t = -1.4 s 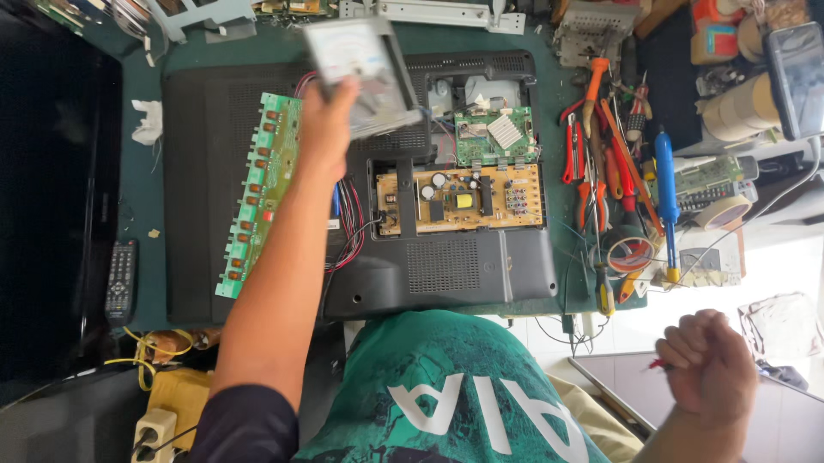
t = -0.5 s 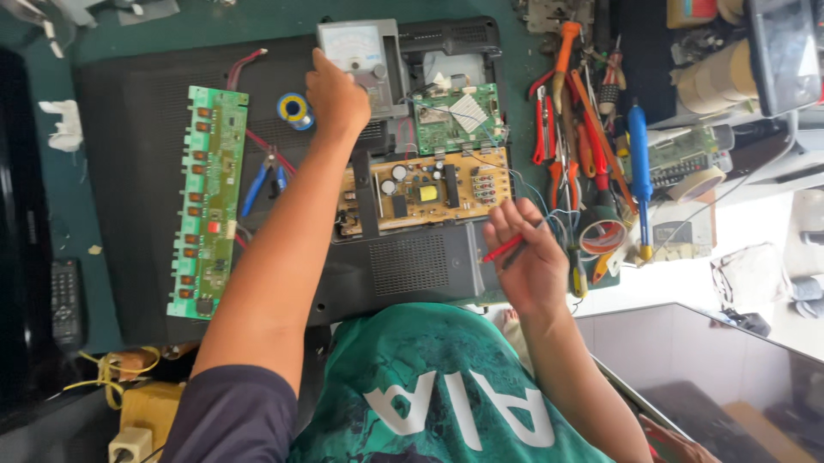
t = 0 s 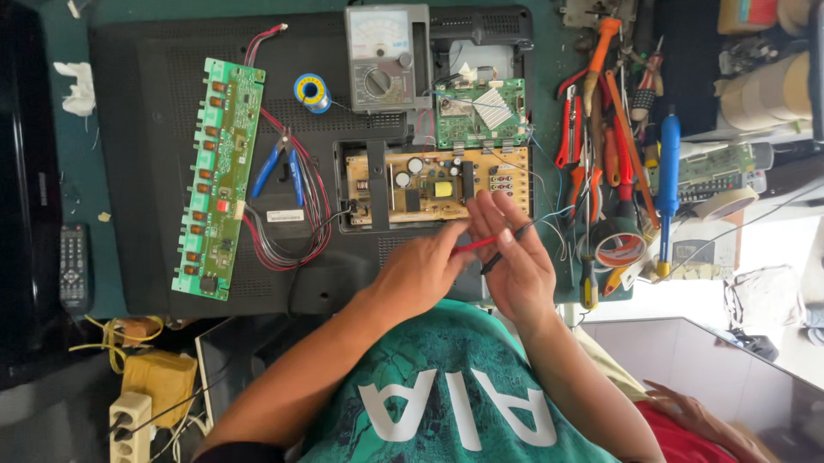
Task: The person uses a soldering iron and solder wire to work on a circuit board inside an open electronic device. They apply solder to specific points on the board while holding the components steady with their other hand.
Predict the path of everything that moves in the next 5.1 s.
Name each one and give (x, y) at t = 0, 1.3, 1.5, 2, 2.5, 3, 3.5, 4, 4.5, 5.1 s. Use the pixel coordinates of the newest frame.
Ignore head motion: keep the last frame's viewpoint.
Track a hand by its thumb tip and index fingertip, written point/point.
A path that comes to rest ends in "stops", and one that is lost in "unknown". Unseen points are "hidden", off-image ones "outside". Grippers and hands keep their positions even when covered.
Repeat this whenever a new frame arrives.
red and black test probes: (488, 246) (498, 169) (506, 174) (517, 168) (563, 196) (546, 192) (487, 164) (467, 155) (459, 158) (459, 158)
left hand: (467, 257)/(469, 224) (387, 279)/(388, 276) (387, 279)/(387, 277) (386, 284)/(388, 281) (309, 330)/(303, 331) (259, 318)/(254, 322) (294, 289)/(283, 306) (296, 282)/(301, 277) (296, 284)/(298, 280) (296, 282)/(294, 281)
right hand: (503, 235)/(502, 195) (509, 161)/(500, 161) (512, 165)/(503, 165) (519, 161)/(511, 163) (569, 190)/(558, 190) (551, 185)/(546, 184) (482, 158)/(482, 159) (465, 150)/(461, 153) (454, 154)/(450, 160) (455, 153)/(451, 168)

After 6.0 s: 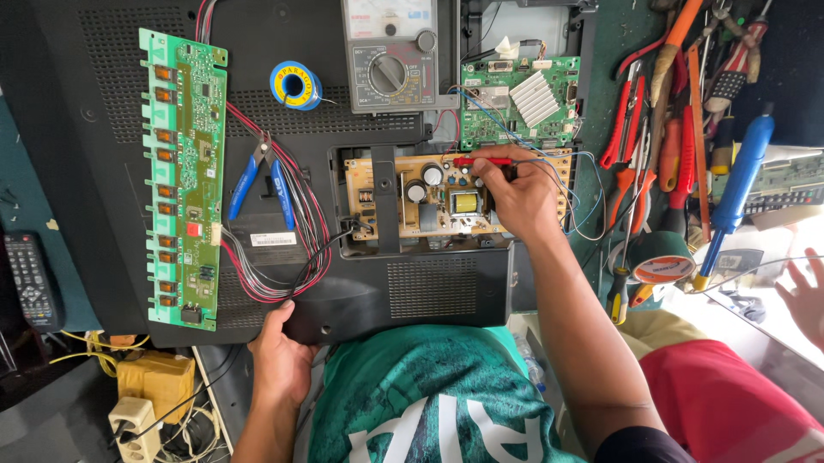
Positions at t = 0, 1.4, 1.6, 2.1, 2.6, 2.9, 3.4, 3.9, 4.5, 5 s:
left hand: (288, 304)/(271, 308) (288, 306)/(278, 301) stops

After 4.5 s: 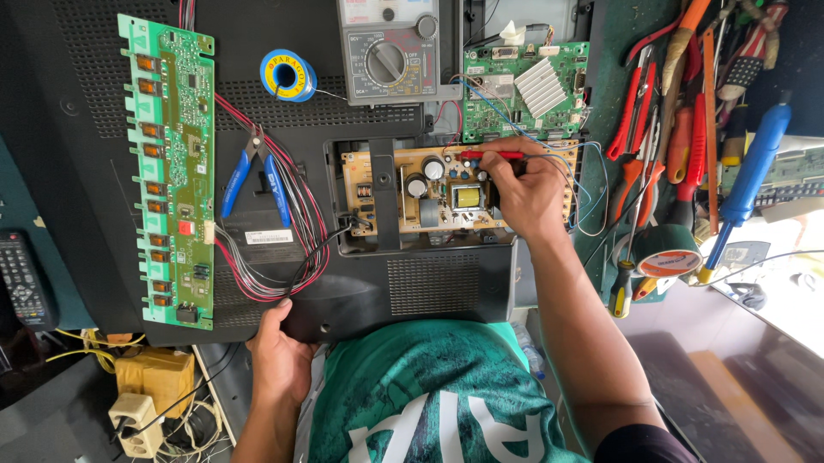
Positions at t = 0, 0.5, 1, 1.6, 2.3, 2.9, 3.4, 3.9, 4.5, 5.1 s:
red and black test probes: (493, 157) (493, 157) (548, 184) (590, 276) hidden hidden hidden hidden hidden hidden
blue and yellow solder spool: (288, 76) (288, 76) (288, 76) (288, 76) (288, 76) (288, 76) (288, 76) (288, 79) (416, 338) (375, 285)
orange-handled soldering iron: (698, 8) (698, 8) (698, 8) (698, 8) (698, 8) outside hidden hidden (597, 436) (590, 344)
left hand: (285, 305)/(282, 296) (285, 304)/(281, 297) (287, 302)/(278, 298) (291, 301)/(282, 300) (295, 326)/(262, 321) (342, 359)/(346, 350) (307, 163)/(268, 110) (309, 96)/(274, 57) (418, 365)/(435, 301) (419, 285)/(413, 272)
right hand: (492, 154)/(484, 173) (491, 154)/(484, 170) (547, 176)/(548, 191) (600, 260)/(589, 262) (685, 199)/(678, 228) outside outside unknown

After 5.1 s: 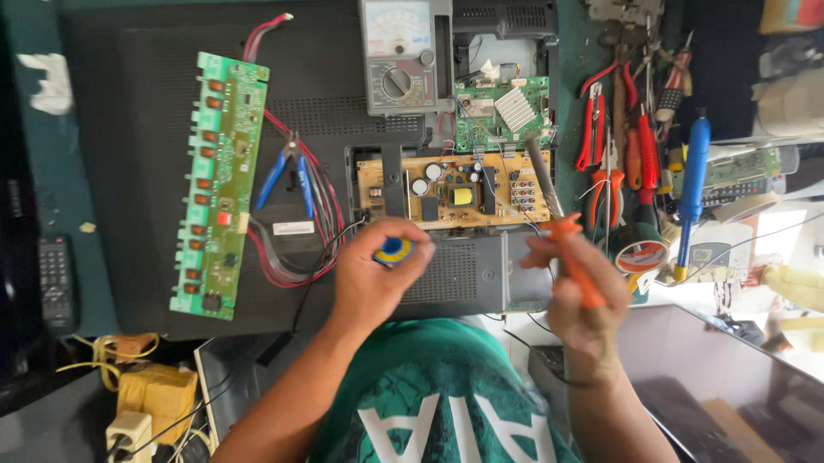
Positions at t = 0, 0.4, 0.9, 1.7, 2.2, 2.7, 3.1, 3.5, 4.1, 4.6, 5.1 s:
blue and yellow solder spool: (394, 250) (371, 182) (399, 162) (418, 155) (419, 155) (420, 156) stops
orange-handled soldering iron: (566, 239) (522, 211) (533, 156) (544, 150) (550, 150) stops
left hand: (430, 248)/(426, 235) (399, 172)/(391, 168) (417, 158)/(417, 156) (429, 159)/(432, 149) (430, 160)/(432, 150) stops
right hand: (555, 288)/(557, 243) (552, 229)/(547, 218) (549, 171)/(550, 167) (565, 165)/(562, 159) (572, 165)/(568, 160) stops

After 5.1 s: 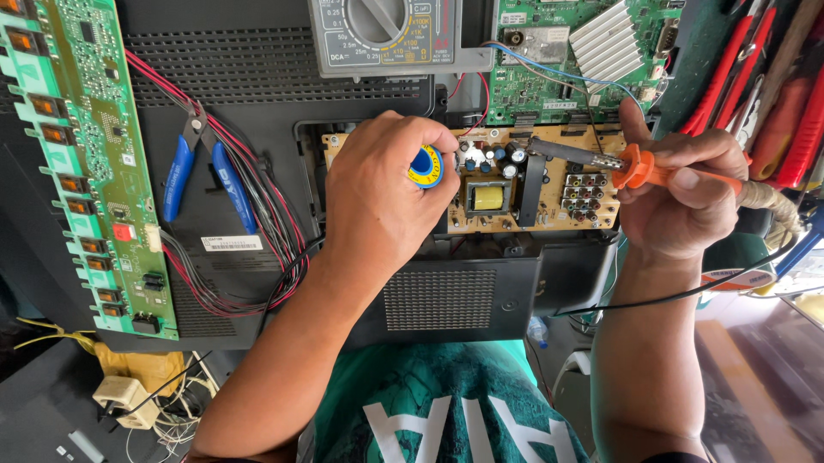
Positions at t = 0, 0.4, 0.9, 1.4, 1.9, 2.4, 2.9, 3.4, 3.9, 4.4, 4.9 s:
orange-handled soldering iron: (645, 170) (644, 170) (644, 170) (611, 178) (589, 181) (578, 179) stops
right hand: (674, 178)/(667, 167) (674, 177)/(668, 166) (674, 177)/(668, 166) (635, 182)/(634, 166) (609, 188)/(613, 171) (597, 188)/(600, 169) (591, 183)/(597, 168) stops

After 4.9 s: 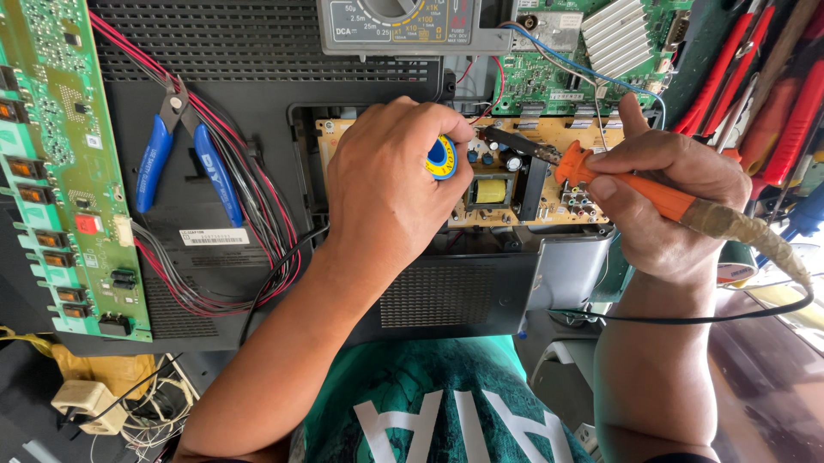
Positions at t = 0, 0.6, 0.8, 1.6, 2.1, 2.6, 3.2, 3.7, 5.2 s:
blue and yellow solder spool: (439, 157) (438, 156) (438, 156) (442, 155) (443, 155) (445, 155) (449, 156) (448, 156) outside
orange-handled soldering iron: (583, 168) (582, 168) (582, 167) (582, 166) (586, 168) (585, 168) (583, 168) (591, 170) outside
left hand: (456, 150)/(461, 139) (455, 150)/(460, 139) (455, 149)/(460, 138) (455, 148)/(462, 136) (455, 147)/(461, 137) (456, 147)/(463, 138) (458, 142)/(467, 134) (459, 145)/(466, 134) outside
right hand: (602, 174)/(603, 159) (601, 173)/(602, 159) (600, 173)/(602, 158) (599, 173)/(602, 158) (604, 174)/(607, 158) (602, 174)/(606, 159) (599, 172)/(602, 158) (610, 172)/(610, 159) outside

